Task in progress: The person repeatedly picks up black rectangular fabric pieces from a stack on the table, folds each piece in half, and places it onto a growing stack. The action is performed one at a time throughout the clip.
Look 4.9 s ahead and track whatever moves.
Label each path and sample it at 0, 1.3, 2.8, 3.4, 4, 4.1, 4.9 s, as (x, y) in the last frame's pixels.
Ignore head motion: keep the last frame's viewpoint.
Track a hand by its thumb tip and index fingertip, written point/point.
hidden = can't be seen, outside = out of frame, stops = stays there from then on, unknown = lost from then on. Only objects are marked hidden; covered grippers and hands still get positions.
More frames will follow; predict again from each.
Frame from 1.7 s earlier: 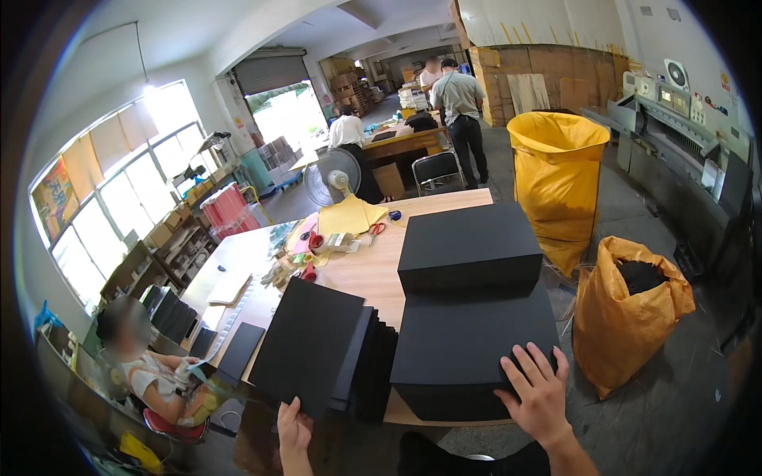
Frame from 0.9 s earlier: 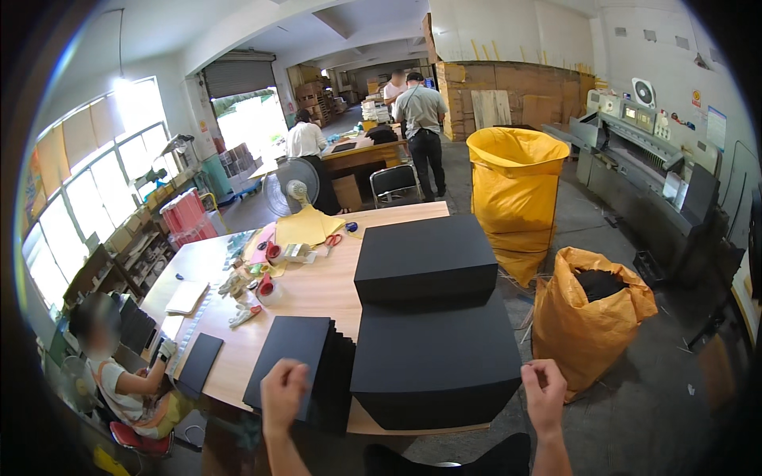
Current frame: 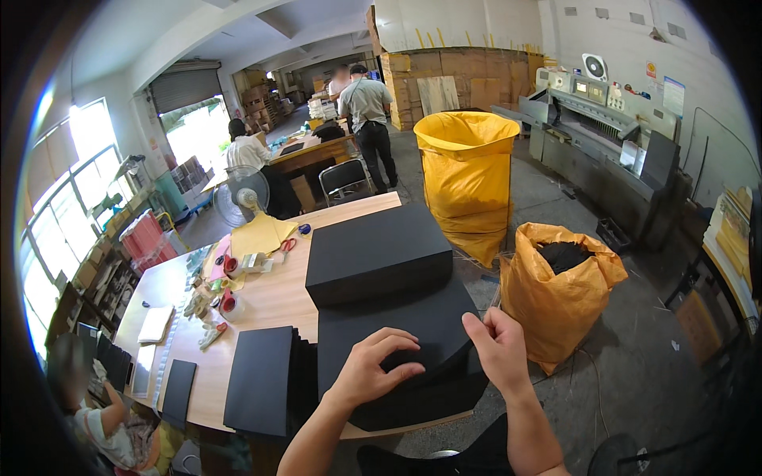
thin batch of black sheets: (399, 331) (406, 328) (409, 330) (411, 356) (367, 379) (294, 375) (258, 374)
left hand: (421, 368)/(415, 350) (427, 371)/(422, 338) (417, 384)/(446, 361) (340, 425)/(342, 417) (310, 432)/(313, 418) (270, 436)/(269, 419) (252, 410)/(266, 418)
right hand: (470, 315)/(483, 340) (467, 320)/(481, 344) (431, 399)/(433, 373) (430, 396)/(431, 375) (435, 396)/(433, 372) (433, 396)/(434, 369) (450, 391)/(455, 364)

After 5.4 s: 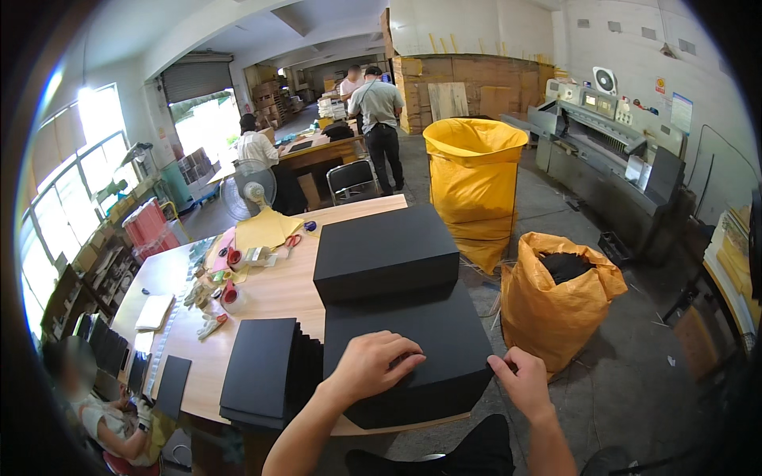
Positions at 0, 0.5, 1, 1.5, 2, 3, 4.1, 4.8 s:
thin batch of black sheets: (406, 334) (403, 324) (409, 320) (415, 320) (413, 319) (417, 320) (403, 341) (412, 367)
left hand: (416, 357)/(413, 351) (415, 357)/(415, 348) (421, 379)/(415, 353) (412, 364)/(419, 344) (418, 376)/(413, 354) (416, 371)/(422, 347) (316, 381)/(323, 365) (363, 415)/(371, 406)
right hand: (491, 359)/(504, 371) (474, 319)/(488, 344) (474, 315)/(484, 339) (468, 316)/(480, 341) (474, 316)/(483, 341) (469, 316)/(477, 340) (423, 400)/(427, 375) (438, 393)/(437, 375)

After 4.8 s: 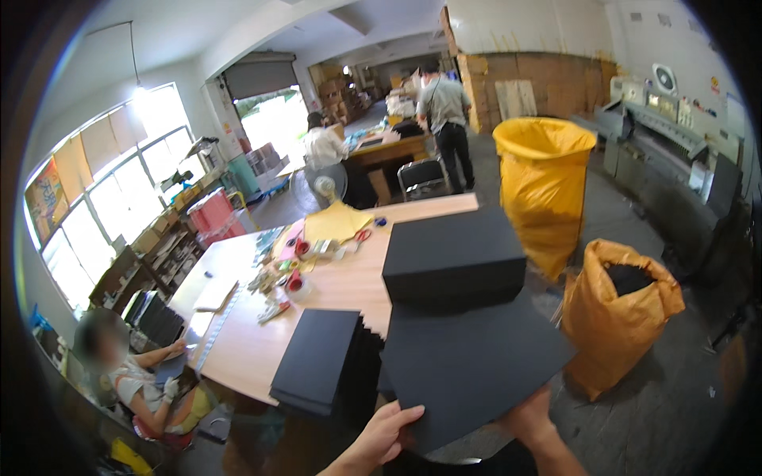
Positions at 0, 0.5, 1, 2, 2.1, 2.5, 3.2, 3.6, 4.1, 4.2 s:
thin batch of black sheets: (468, 369) (293, 349) (313, 357) stops
thin batch of black sheets: hidden (456, 346) (456, 346) (466, 336) (466, 331) stops
left hand: (412, 411)/(421, 404) (289, 395)/(292, 387) (293, 391)/(305, 394) (469, 360)/(468, 356) (469, 361)/(470, 355) (475, 385)/(473, 358) (466, 365)/(479, 348) (470, 384)/(473, 354) stops
right hand: (489, 398)/(491, 379) (479, 397)/(487, 368) (503, 392)/(513, 368) (538, 358)/(557, 374) (531, 343)/(547, 363) (535, 325)/(542, 348) (531, 323)/(535, 351) (535, 324)/(540, 350) stops

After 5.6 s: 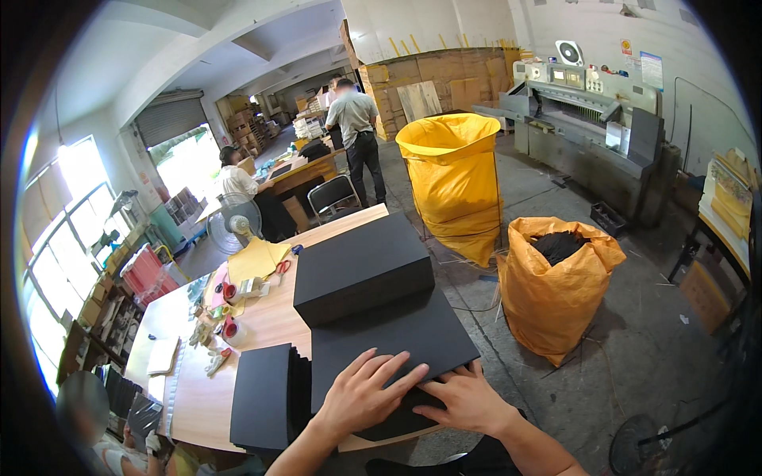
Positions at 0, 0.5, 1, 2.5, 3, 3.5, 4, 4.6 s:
thin batch of black sheets: (392, 345) (398, 368) (386, 387) (259, 399) (259, 396) (210, 395) (172, 393) (155, 398)
staggered stack of black sheets: (276, 402) (276, 402) (276, 402) (275, 401) (276, 401) (233, 406) (202, 405) (197, 413)
left hand: (394, 391)/(421, 366) (342, 436)/(342, 428) (333, 440)/(338, 429) (344, 405)/(336, 386) (334, 410)/(327, 397) (283, 413)/(279, 402) (247, 413)/(245, 404) (249, 413)/(240, 404)
right hand: (417, 410)/(414, 382) (427, 404)/(423, 386) (431, 404)/(424, 387) (488, 397)/(473, 408) (482, 411)/(473, 416) (498, 409)/(492, 409) (523, 405)/(515, 412) (564, 409)/(561, 415)

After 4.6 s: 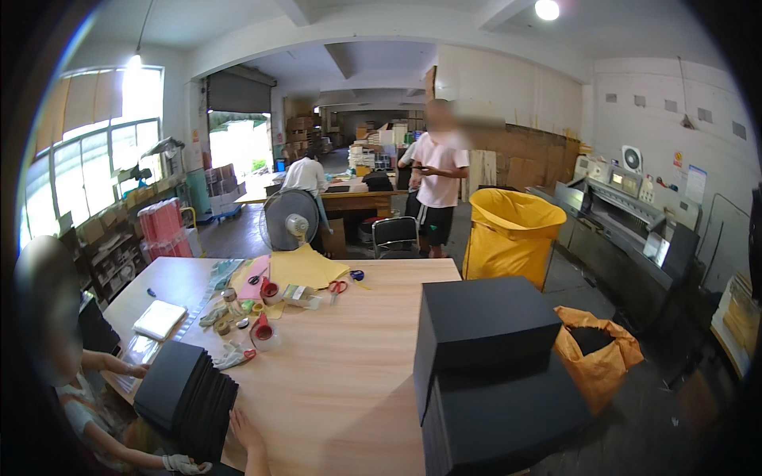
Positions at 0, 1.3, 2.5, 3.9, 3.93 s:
staggered stack of black sheets: (189, 400) (244, 430) stops
thin batch of black sheets: (508, 413) (539, 393) (551, 385) (574, 383) (575, 383)
left hand: (250, 422)/(242, 408) (529, 420)/(535, 411) (537, 440)/(538, 413) (532, 438)/(545, 411) (533, 438)/(545, 411)
right hand: outside (575, 390)/(581, 404) (581, 378)/(586, 398) (587, 383)/(585, 401) (588, 383)/(586, 402)

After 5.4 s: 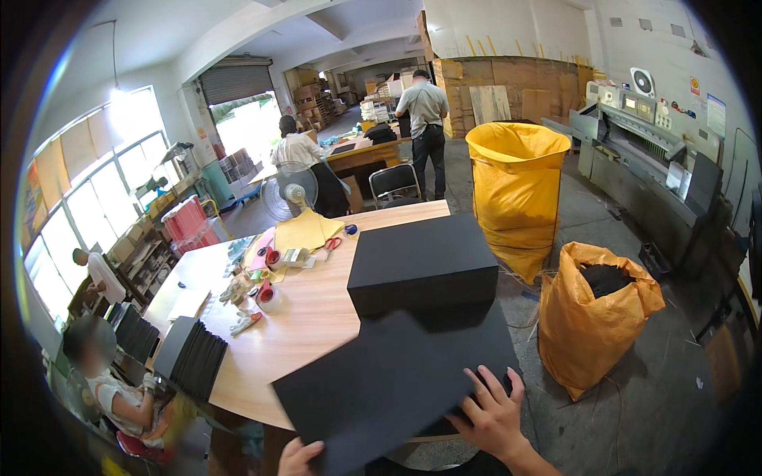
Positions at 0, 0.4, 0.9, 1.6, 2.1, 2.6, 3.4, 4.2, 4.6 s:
thin batch of black sheets: (373, 389) (295, 389) (313, 396) stops
thin batch of black sheets: (482, 343) (482, 343) (482, 343) (437, 344) (437, 346) (438, 342) (440, 343) (439, 342) (439, 350)
left hand: (322, 444)/(326, 430) (300, 423)/(300, 417) (306, 431)/(309, 440) (447, 380)/(450, 364) (448, 400)/(451, 369) (447, 392)/(452, 365) (447, 397)/(456, 372) (447, 399)/(457, 373) (423, 400)/(461, 385)
right hand: (451, 415)/(455, 391) (451, 415)/(456, 388) (512, 395)/(519, 392) (499, 354)/(517, 372) (514, 339)/(517, 363) (506, 342)/(509, 367) (509, 340)/(509, 364) (517, 352)/(521, 372) (449, 424)/(457, 394)

